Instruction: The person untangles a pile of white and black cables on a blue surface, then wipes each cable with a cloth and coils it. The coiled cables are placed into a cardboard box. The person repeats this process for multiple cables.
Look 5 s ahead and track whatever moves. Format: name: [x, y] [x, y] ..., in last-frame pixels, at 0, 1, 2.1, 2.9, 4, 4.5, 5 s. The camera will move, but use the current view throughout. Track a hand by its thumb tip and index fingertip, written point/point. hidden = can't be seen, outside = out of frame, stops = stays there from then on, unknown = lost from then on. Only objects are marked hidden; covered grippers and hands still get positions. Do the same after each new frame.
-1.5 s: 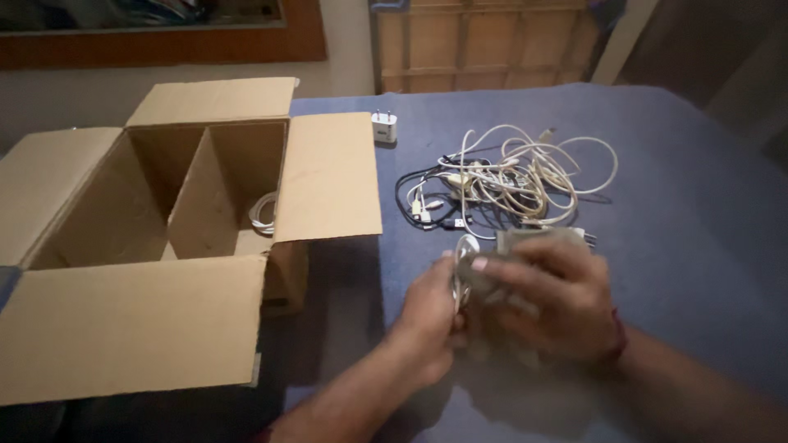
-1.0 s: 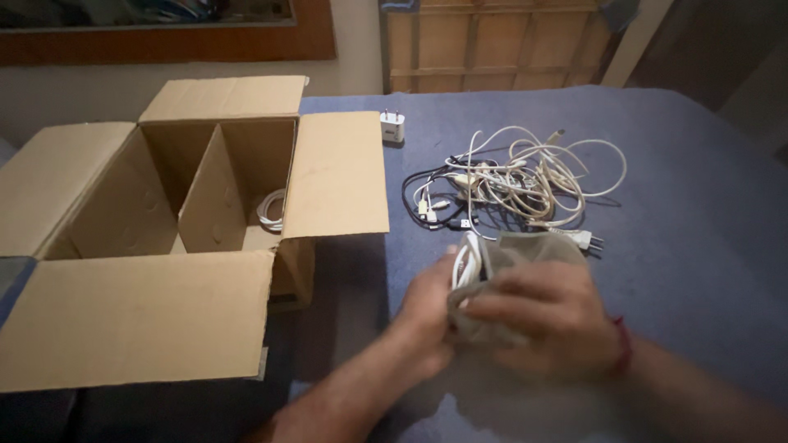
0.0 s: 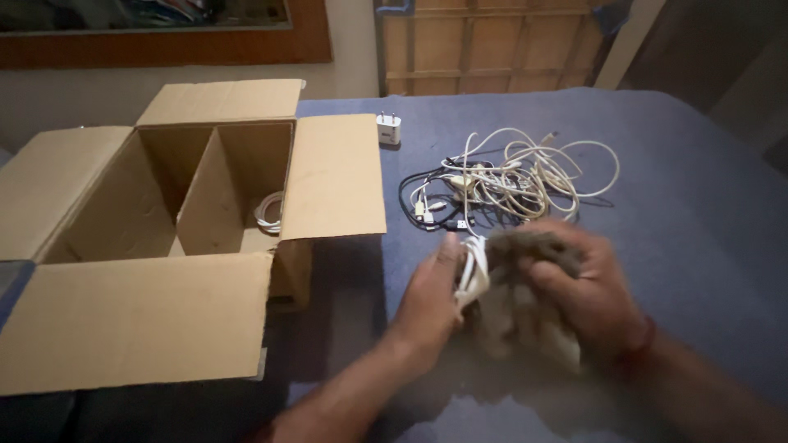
coiled white cable: [472, 271] [467, 279] [483, 310] [491, 308] [468, 280] [474, 262] [459, 271]
grey-brown cloth: [527, 293] [516, 322] [528, 300] [529, 301] [519, 298] [509, 299] [509, 304]
left hand: [449, 237]/[484, 262] [450, 234]/[481, 267] [461, 248]/[464, 295] [466, 250]/[477, 303] [453, 242]/[483, 264] [457, 243]/[483, 283] [451, 245]/[486, 274]
right hand: [531, 270]/[510, 251] [508, 327]/[480, 302] [527, 303]/[492, 264] [525, 292]/[491, 249] [514, 306]/[508, 253] [487, 320]/[481, 290] [493, 327]/[485, 284]

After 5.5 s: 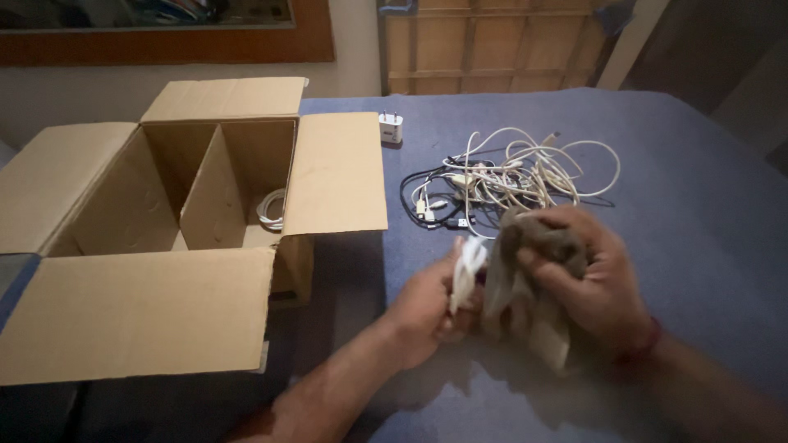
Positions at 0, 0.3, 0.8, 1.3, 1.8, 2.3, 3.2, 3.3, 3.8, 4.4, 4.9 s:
coiled white cable: [468, 273] [479, 297] [499, 252] [457, 250] [449, 261] [450, 270] [472, 297] [468, 297] [473, 307] [450, 271] [452, 261]
grey-brown cloth: [532, 281] [526, 298] [538, 283] [528, 286] [507, 296] [512, 296] [512, 297] [511, 300] [516, 304] [499, 301] [510, 291]
left hand: [459, 241]/[491, 276] [451, 237]/[504, 302] [517, 285]/[499, 248] [423, 224]/[456, 233] [424, 235]/[457, 252] [437, 222]/[441, 241] [457, 240]/[457, 258] [453, 235]/[456, 257] [476, 248]/[469, 272] [422, 220]/[448, 262] [422, 231]/[471, 267]
right hand: [524, 268]/[518, 231] [498, 300]/[485, 255] [528, 252]/[518, 232] [527, 248]/[517, 216] [479, 305]/[460, 255] [474, 297]/[468, 269] [494, 284]/[486, 250] [493, 290]/[484, 256] [494, 294]/[486, 256] [482, 294]/[474, 260] [460, 311]/[457, 284]

